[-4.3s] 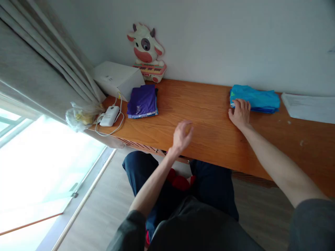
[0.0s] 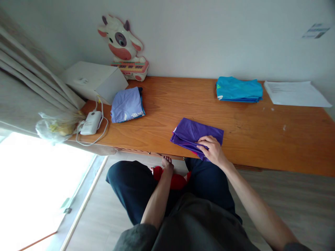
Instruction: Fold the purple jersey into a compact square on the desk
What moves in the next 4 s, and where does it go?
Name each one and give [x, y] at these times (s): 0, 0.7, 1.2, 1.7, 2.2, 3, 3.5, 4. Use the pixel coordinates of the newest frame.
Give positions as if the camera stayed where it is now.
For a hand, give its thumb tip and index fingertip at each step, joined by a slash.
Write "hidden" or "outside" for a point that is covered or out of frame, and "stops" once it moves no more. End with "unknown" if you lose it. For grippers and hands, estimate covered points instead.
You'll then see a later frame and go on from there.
purple sports jersey: [197, 137] [203, 127] [216, 136] [213, 133] [179, 131] [188, 130] [190, 116] [194, 119]
left hand: [167, 150]/[168, 151] [192, 155]/[191, 151] [233, 173]/[230, 155] [211, 157]/[213, 150] [215, 165]/[215, 155] [162, 126]/[163, 124] [152, 123]/[153, 118] [153, 137]/[157, 136]
right hand: [197, 144]/[196, 145] [226, 116]/[221, 120] [225, 111]/[226, 109] [217, 146]/[216, 140] [192, 137]/[182, 137] [213, 127]/[209, 124] [228, 126]/[225, 126] [233, 134]/[231, 134]

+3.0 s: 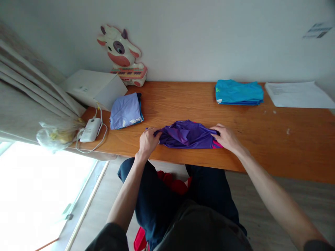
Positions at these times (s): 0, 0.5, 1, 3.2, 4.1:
purple sports jersey: [187, 135] [188, 121] [192, 125] [218, 148] [217, 147]
left hand: [160, 132]/[161, 129] [150, 130]/[151, 125] [151, 144]/[155, 143] [196, 165]/[209, 160] [182, 135]/[178, 123]
right hand: [213, 132]/[208, 129] [228, 131]/[224, 131] [233, 140]/[231, 139] [248, 173]/[248, 172] [216, 135]/[216, 125]

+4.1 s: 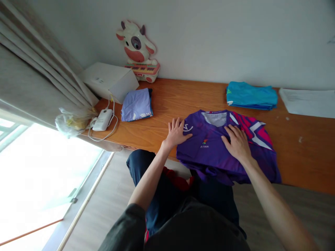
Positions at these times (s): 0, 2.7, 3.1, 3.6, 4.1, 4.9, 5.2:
left hand: [190, 133]/[187, 121] [169, 118]/[171, 110] [199, 126]/[204, 121] [199, 128]/[197, 118] [198, 130]/[196, 118] [199, 130]/[197, 120] [202, 132]/[199, 120]
right hand: [224, 137]/[225, 126] [317, 134]/[301, 123] [247, 134]/[241, 127] [247, 132]/[249, 121] [250, 129]/[254, 121] [248, 129]/[252, 120] [247, 131]/[250, 120]

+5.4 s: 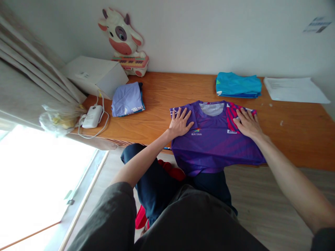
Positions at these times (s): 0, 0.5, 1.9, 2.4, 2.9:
purple sports jersey: [214, 137] [213, 138] [200, 134] [200, 134] [204, 145]
left hand: [194, 123]/[191, 111] [192, 123]/[191, 112] [175, 116]/[175, 107] [180, 159]/[175, 155] [187, 172]/[185, 169]
right hand: [235, 119]/[238, 110] [234, 121]/[237, 110] [232, 115]/[234, 107] [232, 169]/[236, 167] unknown

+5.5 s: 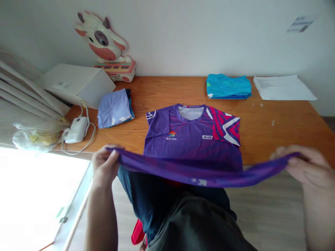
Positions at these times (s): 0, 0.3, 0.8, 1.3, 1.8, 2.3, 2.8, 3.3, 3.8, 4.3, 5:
purple sports jersey: [194, 148] [193, 135] [193, 132] [193, 132] [193, 132] [192, 133] [192, 136] [193, 130] stops
left hand: [121, 150]/[120, 150] [149, 113]/[147, 113] [152, 107]/[151, 103] [171, 122]/[169, 112] [167, 124]/[164, 113] [154, 157]/[155, 139] [143, 156]/[150, 153] [142, 130]/[144, 132] [149, 119]/[151, 122] unknown
right hand: [270, 149]/[270, 145] [234, 113]/[236, 114] [229, 110]/[230, 109] [210, 123]/[213, 112] [211, 124]/[216, 112] [227, 159]/[227, 142] [240, 165]/[235, 160] [247, 134]/[246, 131] [235, 120]/[235, 121] [232, 120]/[233, 120] [231, 121]/[234, 118]

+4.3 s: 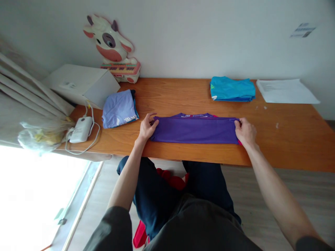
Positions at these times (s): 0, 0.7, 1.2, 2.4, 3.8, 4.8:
right hand: [236, 123]/[237, 123] [235, 123]/[238, 121] [235, 125]/[239, 121] [239, 127]/[236, 118] [234, 129]/[231, 115] [191, 128]/[190, 117]

